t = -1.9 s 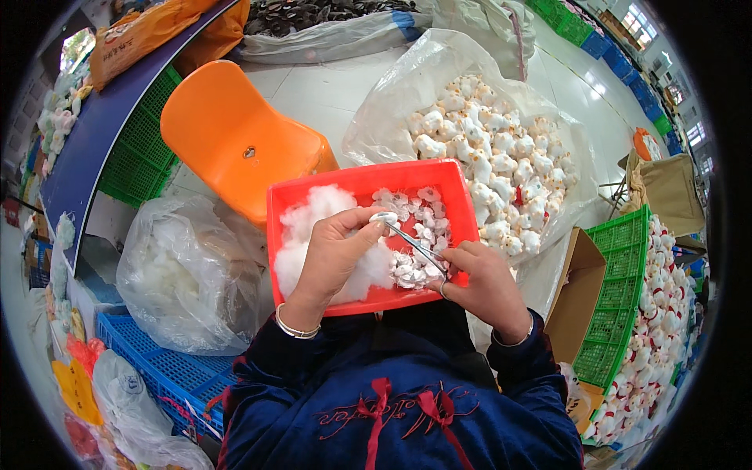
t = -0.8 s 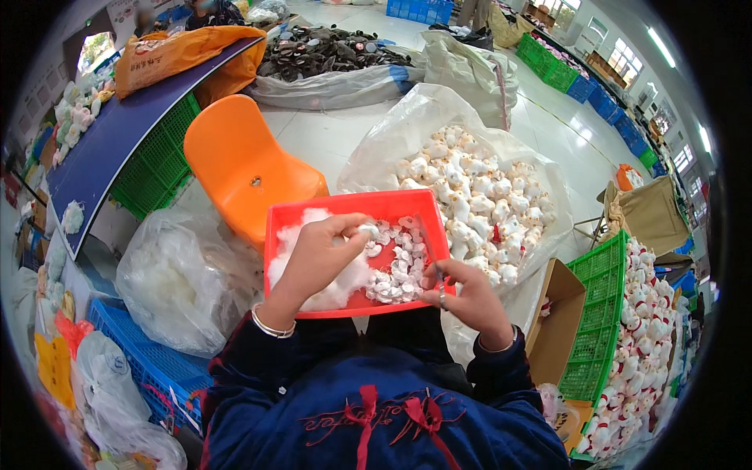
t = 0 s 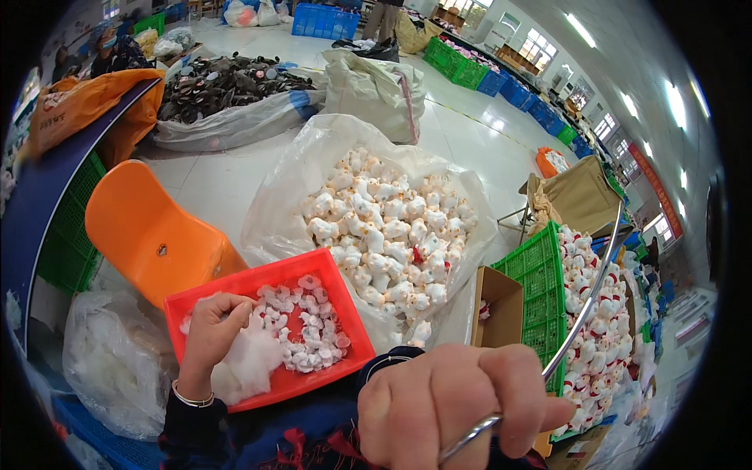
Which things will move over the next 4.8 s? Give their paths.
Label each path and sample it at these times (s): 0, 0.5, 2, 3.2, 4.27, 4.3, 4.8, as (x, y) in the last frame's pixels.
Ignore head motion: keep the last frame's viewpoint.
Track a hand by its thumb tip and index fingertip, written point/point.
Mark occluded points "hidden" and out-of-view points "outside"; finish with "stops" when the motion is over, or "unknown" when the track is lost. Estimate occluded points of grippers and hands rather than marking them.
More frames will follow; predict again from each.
metal forceps: (576, 329) (516, 256) (426, 222) (394, 253) (315, 275) stops
left hand: (247, 306)/(254, 307) (247, 298)/(254, 298) (254, 276)/(257, 282) (289, 310)/(292, 305) (282, 305)/(291, 299) (283, 306)/(291, 299) (276, 299)/(282, 297)
right hand: (585, 415)/(529, 447) (554, 351)/(479, 394) (434, 252)/(405, 246) (380, 281)/(369, 275) (298, 296)/(300, 294) (295, 300)/(298, 295) (293, 314)/(298, 300)

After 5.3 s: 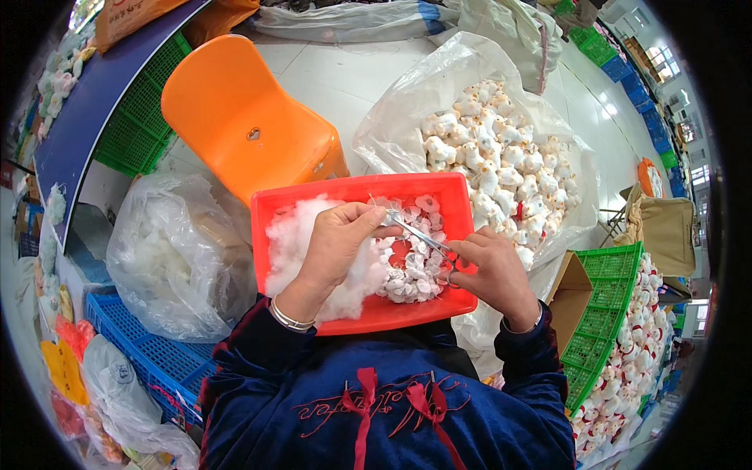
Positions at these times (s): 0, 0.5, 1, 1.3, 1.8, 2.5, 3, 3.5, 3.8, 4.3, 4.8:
metal forceps: (423, 237) (424, 239) (424, 237) (422, 238) (417, 244) (402, 250) (396, 264) (400, 280) (398, 279) (446, 268) (431, 275)
small white fabric toy part: (389, 217) (388, 220) (393, 218) (393, 221) (390, 227) (377, 237) (367, 244) (363, 268) (370, 269) (381, 262) (390, 256)
left hand: (380, 211)/(389, 216) (384, 214)/(391, 222) (388, 211)/(395, 217) (388, 214)/(395, 217) (385, 221)/(388, 226) (369, 217)/(366, 221) (362, 236)/(362, 239) (361, 264)/(361, 259) (377, 269)/(388, 264) (340, 234)/(341, 231) (384, 257)/(386, 255)
right hand: (451, 278)/(449, 251) (454, 277)/(450, 250) (450, 278)/(452, 246) (450, 279)/(452, 247) (441, 284)/(443, 260) (415, 299)/(414, 267) (417, 309)/(414, 274) (427, 319)/(417, 287) (427, 313)/(422, 291) (463, 299)/(459, 284) (465, 306)/(463, 291)

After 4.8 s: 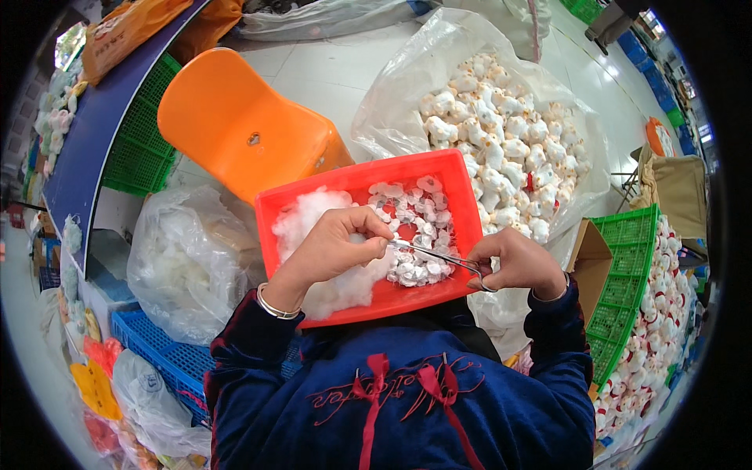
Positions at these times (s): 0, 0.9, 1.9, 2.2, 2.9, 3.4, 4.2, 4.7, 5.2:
metal forceps: (437, 255) (429, 245) (424, 244) (425, 246) (416, 238) (408, 241) (408, 244) (420, 255) (425, 266)
small white fabric toy part: (392, 240) (393, 223) (389, 214) (390, 218) (387, 216) (382, 217) (379, 220) (392, 236) (392, 250)
left hand: (385, 242)/(388, 239) (387, 221)/(388, 221) (386, 215)/(390, 216) (384, 216)/(388, 217) (379, 213)/(383, 214) (377, 208)/(379, 212) (367, 216)/(375, 218) (377, 235)/(384, 236) (378, 250)/(371, 249)
right hand: (474, 284)/(471, 269) (464, 283)/(463, 258) (440, 280)/(447, 269) (438, 279)/(446, 268) (430, 276)/(435, 258) (414, 281)/(423, 261) (413, 290)/(426, 268) (431, 304)/(428, 268) (433, 310)/(425, 277)

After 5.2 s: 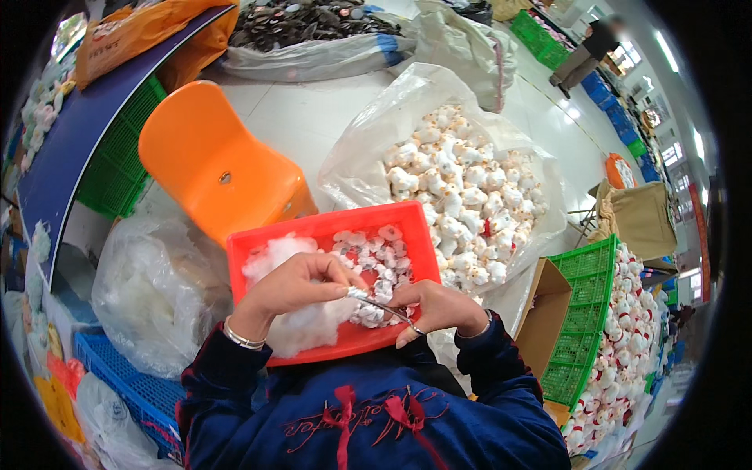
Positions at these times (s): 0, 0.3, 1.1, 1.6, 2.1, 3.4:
metal forceps: (388, 308) (378, 315) (382, 304) (382, 315) (382, 318) (381, 329)
small white fabric toy part: (357, 293) (350, 306) (355, 290) (354, 311) (352, 311) hidden
left hand: (345, 292)/(338, 292) (339, 305)/(332, 305) (343, 285)/(347, 286) (344, 308)/(348, 308) (340, 308)/(345, 306) (342, 320)/(345, 317)
right hand: (397, 348)/(388, 318) (397, 349)/(396, 329) (397, 341)/(405, 324) (405, 350)/(396, 322) (405, 349)/(409, 329) (403, 362)/(410, 350)

